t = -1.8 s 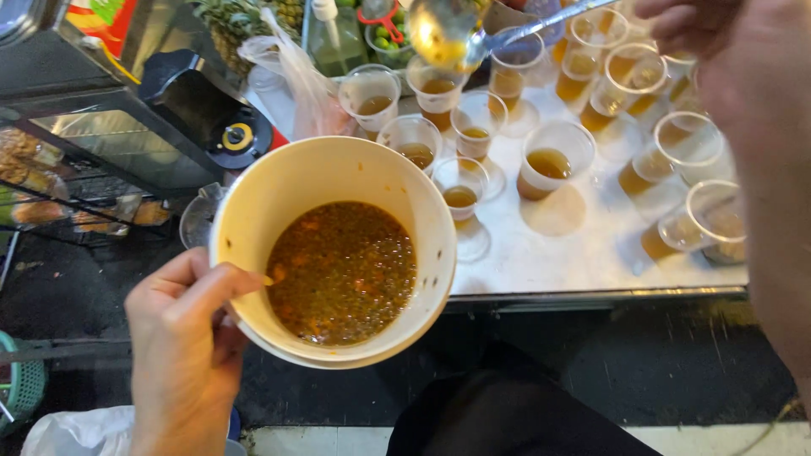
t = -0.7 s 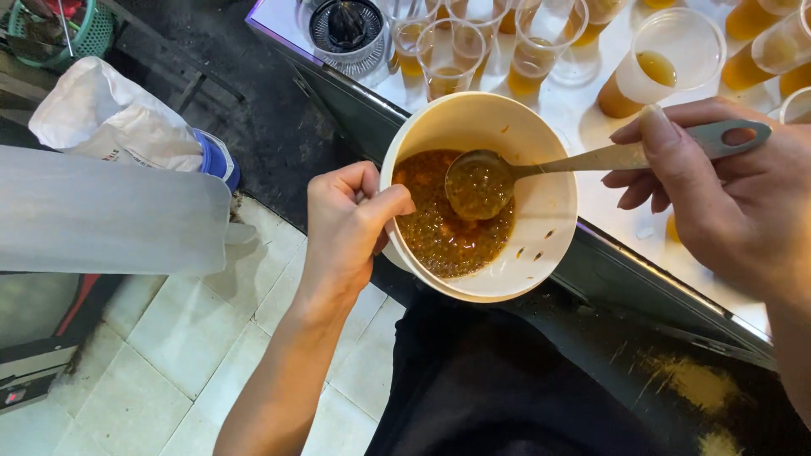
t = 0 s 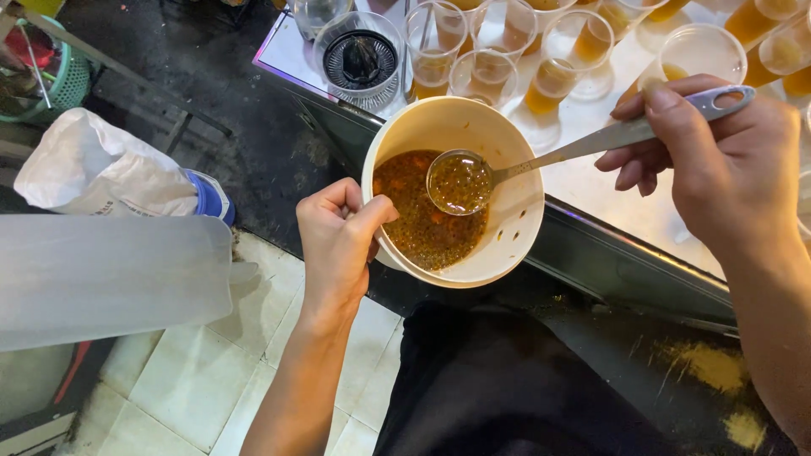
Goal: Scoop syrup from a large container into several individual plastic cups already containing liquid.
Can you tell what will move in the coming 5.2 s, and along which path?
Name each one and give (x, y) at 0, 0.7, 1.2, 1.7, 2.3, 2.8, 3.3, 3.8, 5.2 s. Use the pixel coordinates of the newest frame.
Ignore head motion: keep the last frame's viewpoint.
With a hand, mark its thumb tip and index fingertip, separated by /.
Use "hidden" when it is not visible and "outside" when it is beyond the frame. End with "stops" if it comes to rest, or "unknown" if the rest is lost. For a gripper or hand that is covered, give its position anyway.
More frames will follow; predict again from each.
white plastic syrup bucket: (452, 191) (434, 162) (436, 141) (414, 143) (410, 149) (421, 147) (435, 154) stops
metal ladle: (542, 161) (516, 119) (547, 91) (601, 29) (570, 64) (538, 90) (481, 151) (477, 123) (498, 110)
left hand: (387, 203)/(365, 224) (373, 184)/(354, 205) (376, 167)/(358, 190) (364, 168)/(345, 193) (360, 172)/(347, 194) (370, 171)/(355, 193) (382, 175)/(365, 199) stops
right hand: (659, 88)/(628, 109) (611, 51)/(586, 74) outside/(644, 25) outside (631, 98)/(620, 99) (669, 55)/(638, 71) (530, 127)/(516, 125) (532, 95)/(521, 101) (560, 64)/(549, 77)

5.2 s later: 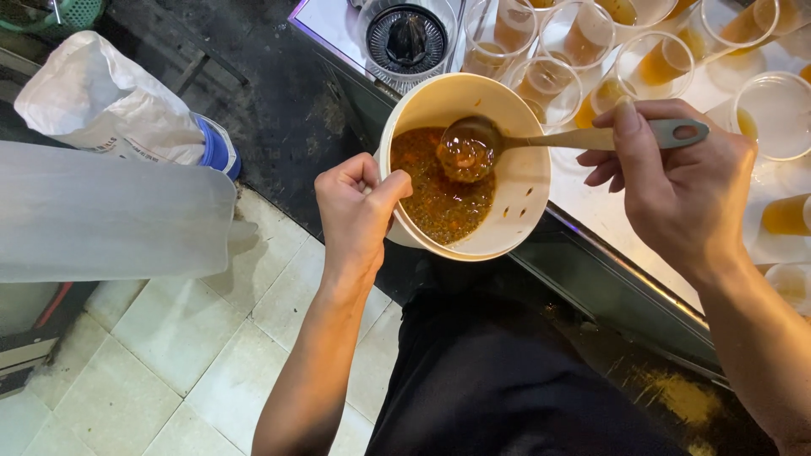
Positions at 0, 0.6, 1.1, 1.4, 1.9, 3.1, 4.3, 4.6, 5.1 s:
white plastic syrup bucket: (465, 167) (457, 157) (463, 134) (464, 128) (460, 127) (443, 114) (430, 137) (448, 143) (460, 168)
metal ladle: (542, 141) (562, 134) (564, 124) (573, 106) (534, 117) (626, 25) (593, 57) (500, 125) (481, 147)
left hand: (403, 179)/(379, 201) (395, 168)/(374, 192) (397, 149)/(374, 175) (396, 143)/(375, 169) (395, 141)/(374, 170) (381, 126)/(360, 150) (377, 151)/(356, 173) (386, 159)/(362, 181) (395, 178)/(374, 197)
right hand: (623, 111)/(605, 119) (689, 67)/(653, 91) (689, 44)/(651, 72) (712, 19)/(669, 53) (610, 65)/(588, 78) outside (745, 32)/(702, 57) (566, 140)/(551, 130) (517, 158)/(502, 144)

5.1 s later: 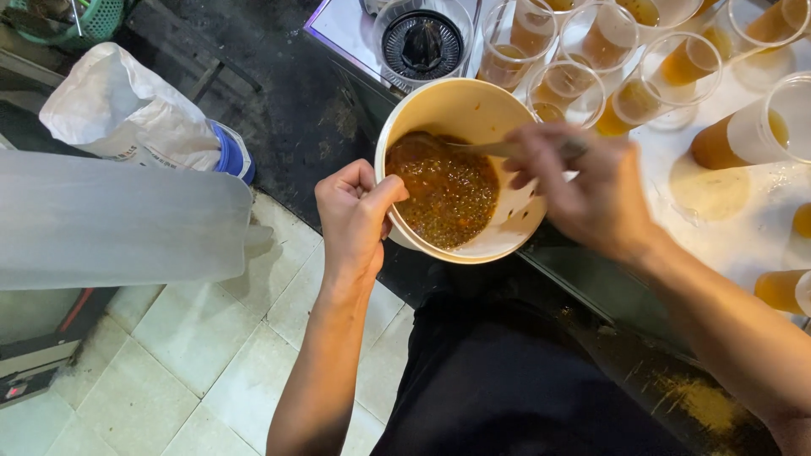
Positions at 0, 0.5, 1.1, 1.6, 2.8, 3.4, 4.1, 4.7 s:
white plastic syrup bucket: (461, 171) (454, 161) (468, 170) (468, 165) (475, 156) (466, 134) (438, 170) (453, 178)
metal ladle: (482, 149) (501, 154) (519, 148) (537, 139) (583, 127) (751, 22) (650, 67) (706, 68)
left hand: (396, 182)/(375, 202) (391, 178)/(369, 198) (404, 181)/(380, 203) (404, 176)/(380, 197) (410, 164)/(385, 185) (403, 147)/(377, 170) (382, 184)/(359, 202) (393, 190)/(373, 208)
right hand: (519, 160)/(503, 146) (547, 181)/(540, 168) (582, 114)/(566, 122) (636, 79)/(607, 100) (743, 47)/(697, 73) outside (657, 141)/(663, 128) outside/(785, 91)

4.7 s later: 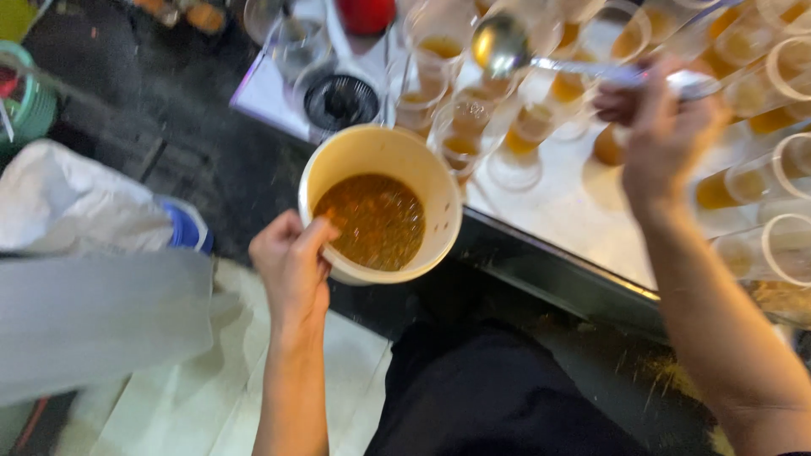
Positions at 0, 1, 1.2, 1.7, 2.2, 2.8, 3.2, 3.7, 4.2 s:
white plastic syrup bucket: (380, 204) (411, 213) (418, 210) (450, 216) (494, 219) (503, 211) (503, 214) (501, 213) (516, 207)
metal ladle: (570, 67) (445, 178) (464, 180) (542, 182) (591, 196) (660, 143) (628, 70) (626, 83) (606, 177)
left hand: (327, 227)/(309, 248) (355, 232)/(331, 253) (362, 230)/(339, 251) (391, 236)/(368, 254) (435, 233)/(410, 250) (445, 223)/(421, 242) (445, 225)/(421, 243) (446, 224)/(423, 242) (459, 217)/(434, 233)
right hand: (660, 64)/(635, 74) (502, 142)/(491, 148) (539, 128)/(522, 142) (658, 130)/(629, 149) (716, 138)/(682, 160) outside/(782, 115) (719, 46)/(690, 58) (693, 89)/(675, 92) (717, 172)/(687, 179)

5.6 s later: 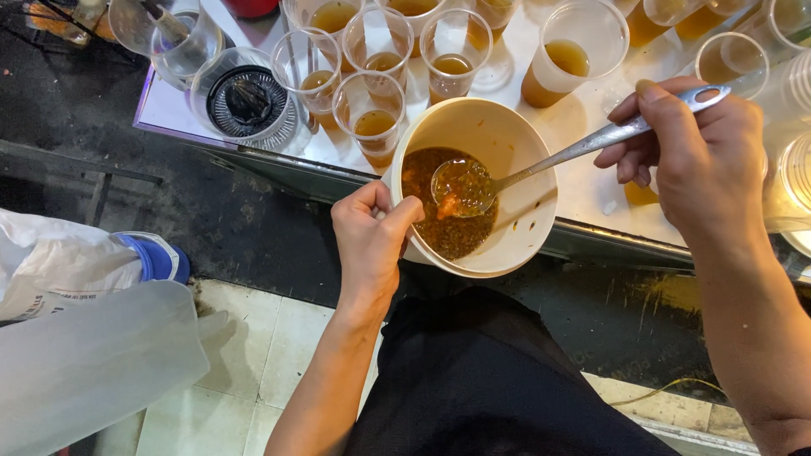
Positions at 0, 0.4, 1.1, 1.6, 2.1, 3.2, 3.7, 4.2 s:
white plastic syrup bucket: (473, 187) (475, 189) (480, 184) (510, 161) (539, 142) (547, 151) (547, 148) (542, 137)
metal ladle: (545, 165) (544, 172) (577, 151) (612, 97) outside outside outside hidden
left hand: (416, 205)/(391, 225) (416, 205)/(392, 225) (422, 195)/(399, 213) (454, 183)/(435, 207) (484, 174)/(469, 200) (497, 183)/(486, 206) (495, 179)/(485, 202) (485, 162)/(466, 182)
right hand: (651, 89)/(625, 121) (647, 100)/(620, 133) (717, 86)/(679, 114) outside/(725, 31) outside (621, 16)/outside outside unknown

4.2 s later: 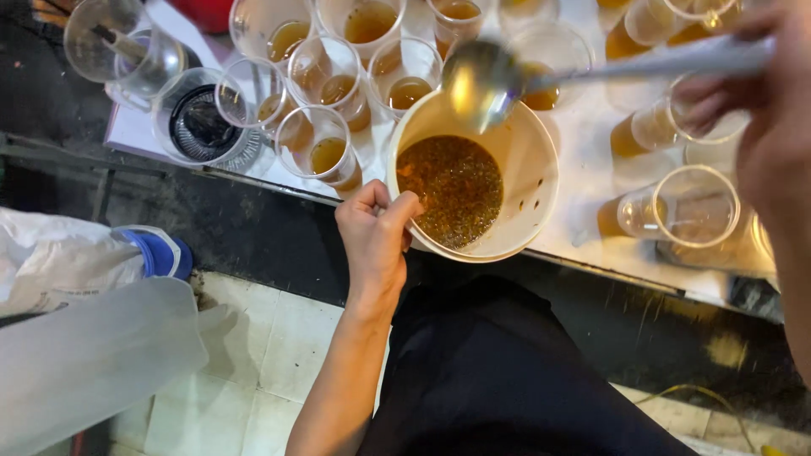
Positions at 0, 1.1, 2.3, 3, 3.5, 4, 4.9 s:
white plastic syrup bucket: (471, 175) (473, 193) (468, 183) (458, 186) (455, 170) (474, 161) (483, 167)
metal ladle: hidden (501, 188) (546, 168) (546, 167) (556, 128) outside outside
left hand: (414, 200)/(392, 221) (408, 215)/(384, 233) (409, 199)/(377, 217) (401, 198)/(367, 215) (396, 182)/(365, 203) (409, 185)/(386, 208) (425, 190)/(405, 209)

